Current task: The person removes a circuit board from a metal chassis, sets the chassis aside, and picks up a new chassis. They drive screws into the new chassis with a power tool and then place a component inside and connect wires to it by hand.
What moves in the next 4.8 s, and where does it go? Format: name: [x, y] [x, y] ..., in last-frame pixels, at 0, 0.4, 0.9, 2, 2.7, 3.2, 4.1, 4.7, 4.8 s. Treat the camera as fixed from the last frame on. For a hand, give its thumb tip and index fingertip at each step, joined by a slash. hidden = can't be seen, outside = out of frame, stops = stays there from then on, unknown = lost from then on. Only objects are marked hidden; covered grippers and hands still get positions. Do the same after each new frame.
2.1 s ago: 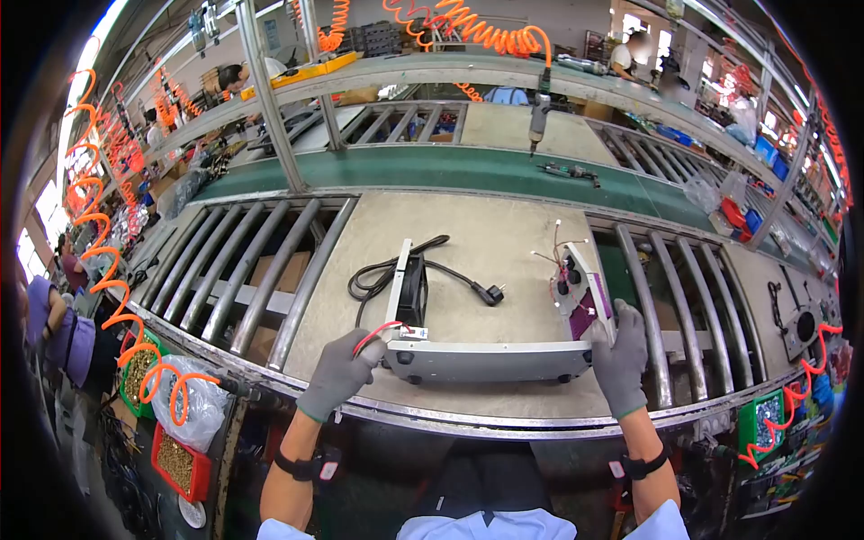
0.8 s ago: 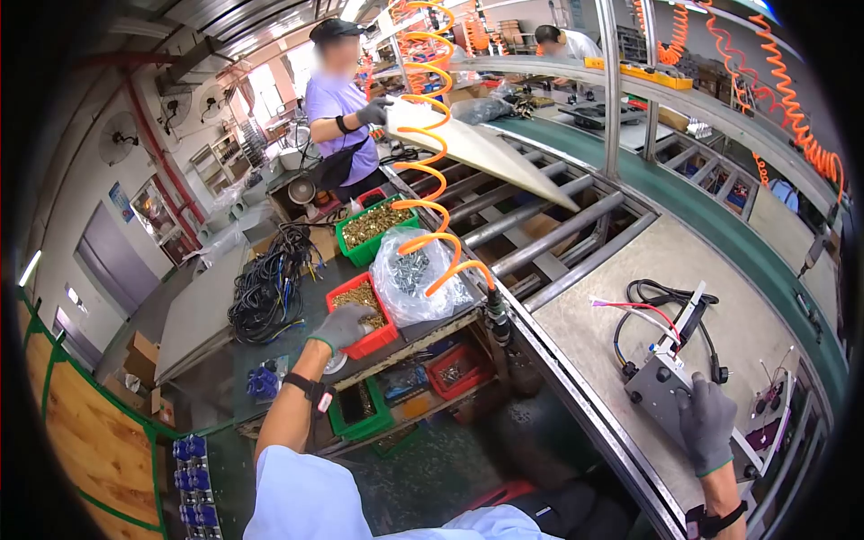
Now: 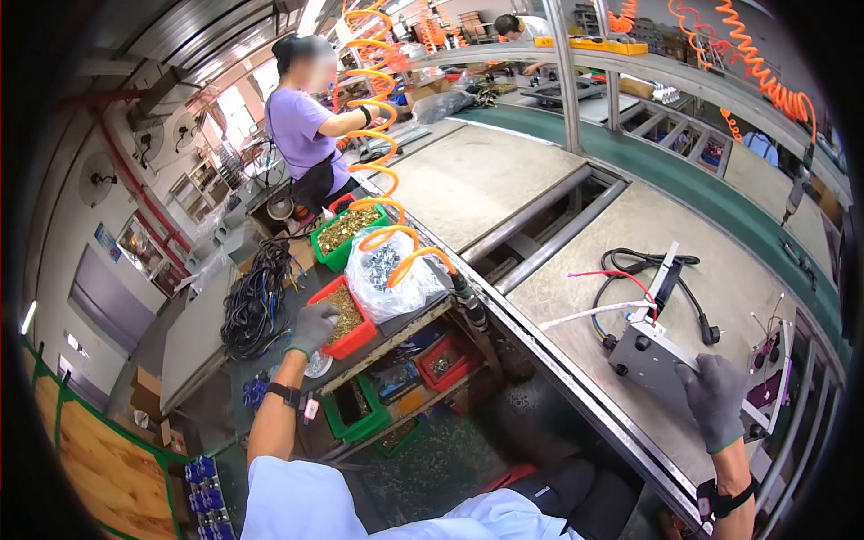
silver pneumatic screwdriver: hidden hidden hidden hidden [678, 510] [656, 505] [569, 469] [541, 465] [542, 456]
left hand: [337, 318]/[337, 313] [538, 401]/[543, 393] [672, 435]/[674, 429] unknown
right hand: [684, 372]/[701, 366] [679, 375]/[694, 367] [742, 530]/[761, 515] unknown

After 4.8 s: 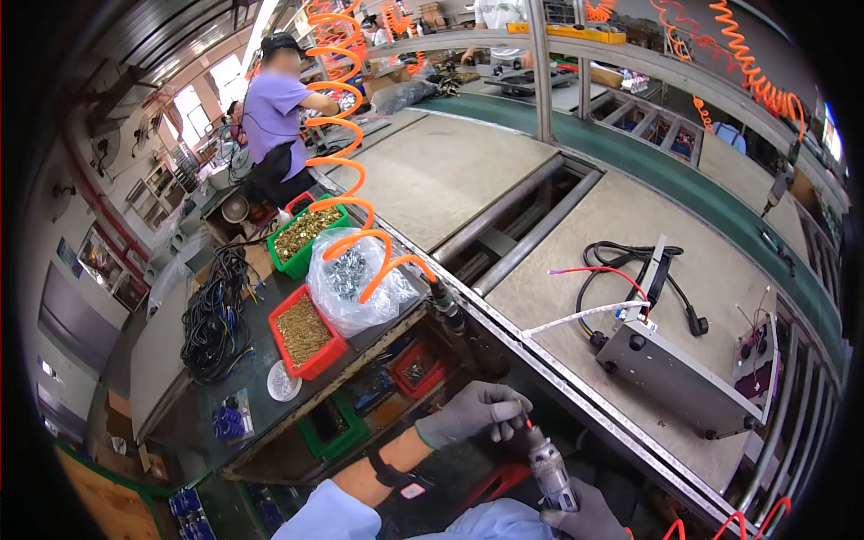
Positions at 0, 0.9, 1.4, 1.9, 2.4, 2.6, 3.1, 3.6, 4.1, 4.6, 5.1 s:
silver pneumatic screwdriver: [549, 472] [613, 472] [617, 476] [629, 479] [652, 483] [662, 491] [669, 501] [664, 486] [657, 483] [668, 489] [671, 487]
left hand: [516, 413]/[525, 414] [347, 283]/[342, 278] [341, 282]/[339, 281] [340, 298]/[340, 283] [498, 393]/[497, 391] [638, 417]/[637, 416] [636, 395]/[635, 394] [490, 370]/[486, 364] [394, 329]/[387, 322] [658, 419]/[660, 418] [666, 408]/[663, 407]
right hand: [542, 515]/[548, 498] [593, 514]/[604, 497] [599, 513]/[609, 499] [609, 519]/[620, 506] [630, 518]/[638, 505] [640, 524]/[649, 512] [647, 528]/[651, 522] [638, 520]/[647, 510] [631, 518]/[642, 507] [638, 519]/[645, 512] [646, 515]/[651, 508]

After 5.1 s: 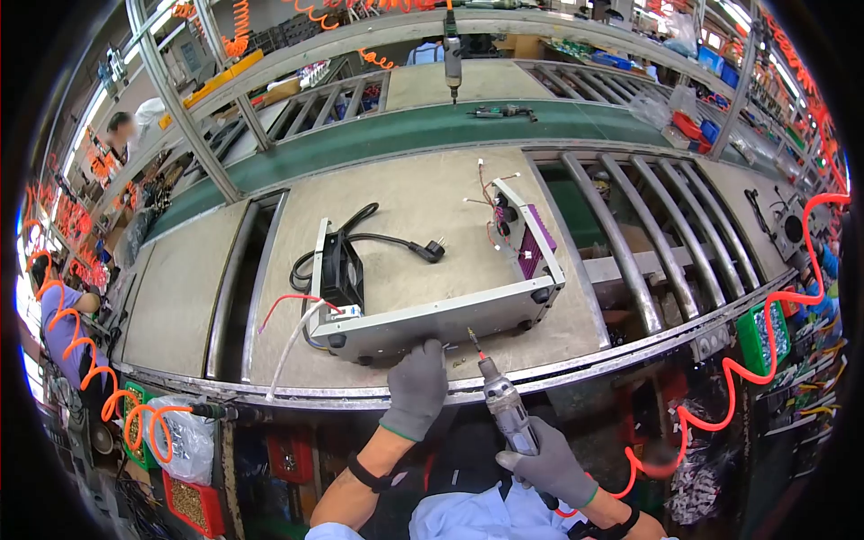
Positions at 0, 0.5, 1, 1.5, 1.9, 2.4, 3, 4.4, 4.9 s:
silver pneumatic screwdriver: [508, 412] [508, 404] [499, 403] [501, 401] [500, 396] [498, 395] [536, 404] [515, 422] [504, 413]
left hand: [438, 354]/[435, 355] [420, 329]/[427, 318] [464, 280]/[462, 282] [470, 298]/[469, 297] [471, 297]/[470, 299] [478, 295]/[471, 300] [468, 367]/[466, 359] [458, 356]/[458, 353] [457, 357]/[459, 351]
right hand: [500, 456]/[510, 439] [494, 448]/[506, 433] [484, 448]/[493, 441] [490, 450]/[491, 436] [490, 445]/[489, 435] [490, 432]/[493, 440] [529, 439]/[534, 435] [510, 462]/[519, 450] [495, 457]/[505, 442]

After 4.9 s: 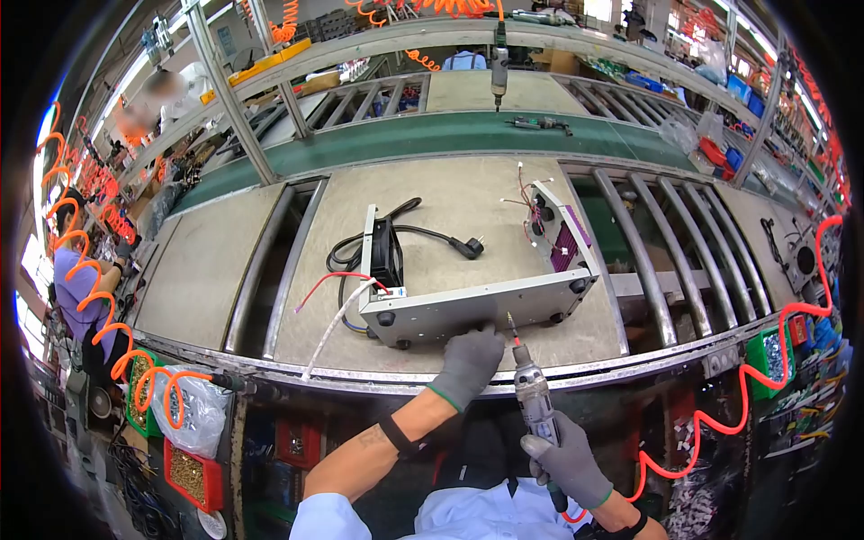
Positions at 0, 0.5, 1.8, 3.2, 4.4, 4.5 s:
silver pneumatic screwdriver: [535, 401] [484, 404] [449, 396] [514, 429] [521, 417] [527, 408]
left hand: [488, 349]/[490, 343] [406, 318]/[413, 307] [435, 296]/[427, 301] [479, 356]/[481, 370] [469, 359]/[466, 360] [460, 356]/[456, 350]
right hand: [524, 442]/[531, 430] [475, 442]/[483, 435] [437, 429]/[437, 431] [512, 464]/[523, 451] [522, 450]/[524, 446] [525, 441]/[529, 439]

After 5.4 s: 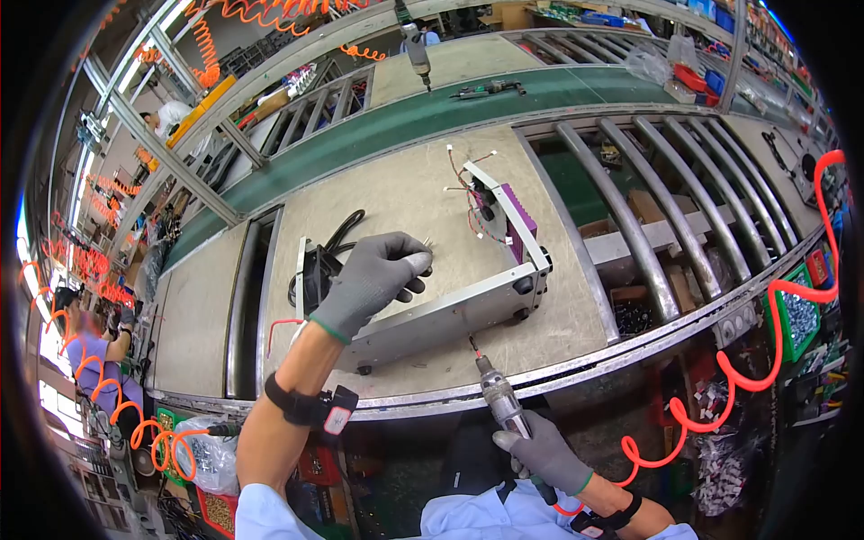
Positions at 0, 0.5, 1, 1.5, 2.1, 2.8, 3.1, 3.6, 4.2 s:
silver pneumatic screwdriver: [504, 405] [500, 402] [498, 399] [491, 400] [517, 415] [471, 444] [465, 451] [475, 425] [435, 422]
left hand: [425, 258]/[428, 261] [461, 308]/[459, 307] [462, 314]/[456, 312] [455, 315]/[454, 314] [453, 373]/[448, 364] [414, 375]/[424, 380] [409, 389]/[420, 394] [419, 370]/[414, 365] [341, 304]/[349, 301]
right hand: [498, 438]/[507, 435] [493, 435]/[501, 432] [494, 432]/[498, 432] [486, 430]/[489, 432] [509, 451]/[520, 446] [467, 483]/[486, 468] [469, 487]/[475, 481] [473, 463]/[482, 456] [429, 454]/[442, 452]

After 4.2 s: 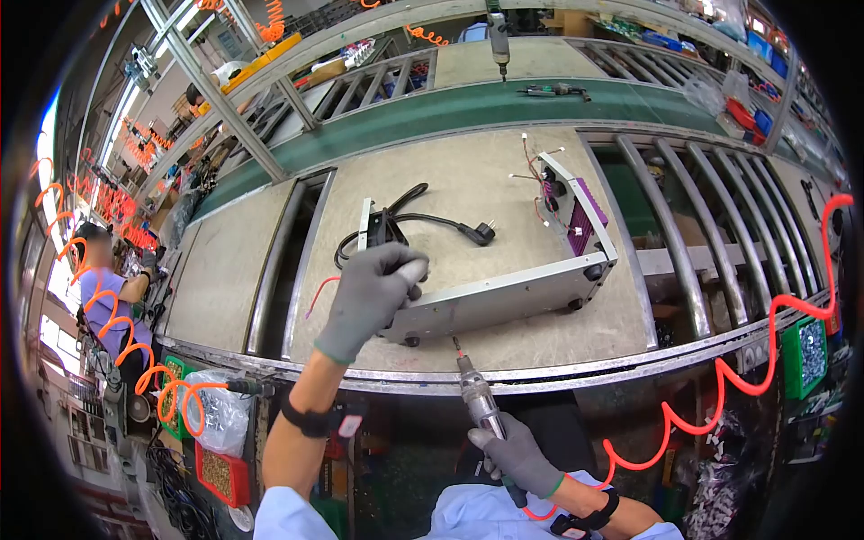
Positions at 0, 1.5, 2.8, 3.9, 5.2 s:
grey metal chassis with fan and power cord: [493, 294] [493, 294] [480, 314] [472, 304] [489, 306]
circuit board with blue components: hidden hidden hidden outside [492, 321]
left hand: [418, 265]/[424, 264] [440, 310]/[439, 307] [465, 362]/[462, 339] [277, 484]/[264, 476] [475, 334]/[487, 277]
right hand: [471, 434]/[481, 434] [458, 428]/[462, 433] [740, 380]/[745, 352] [504, 344]/[507, 331] [546, 354]/[549, 331]

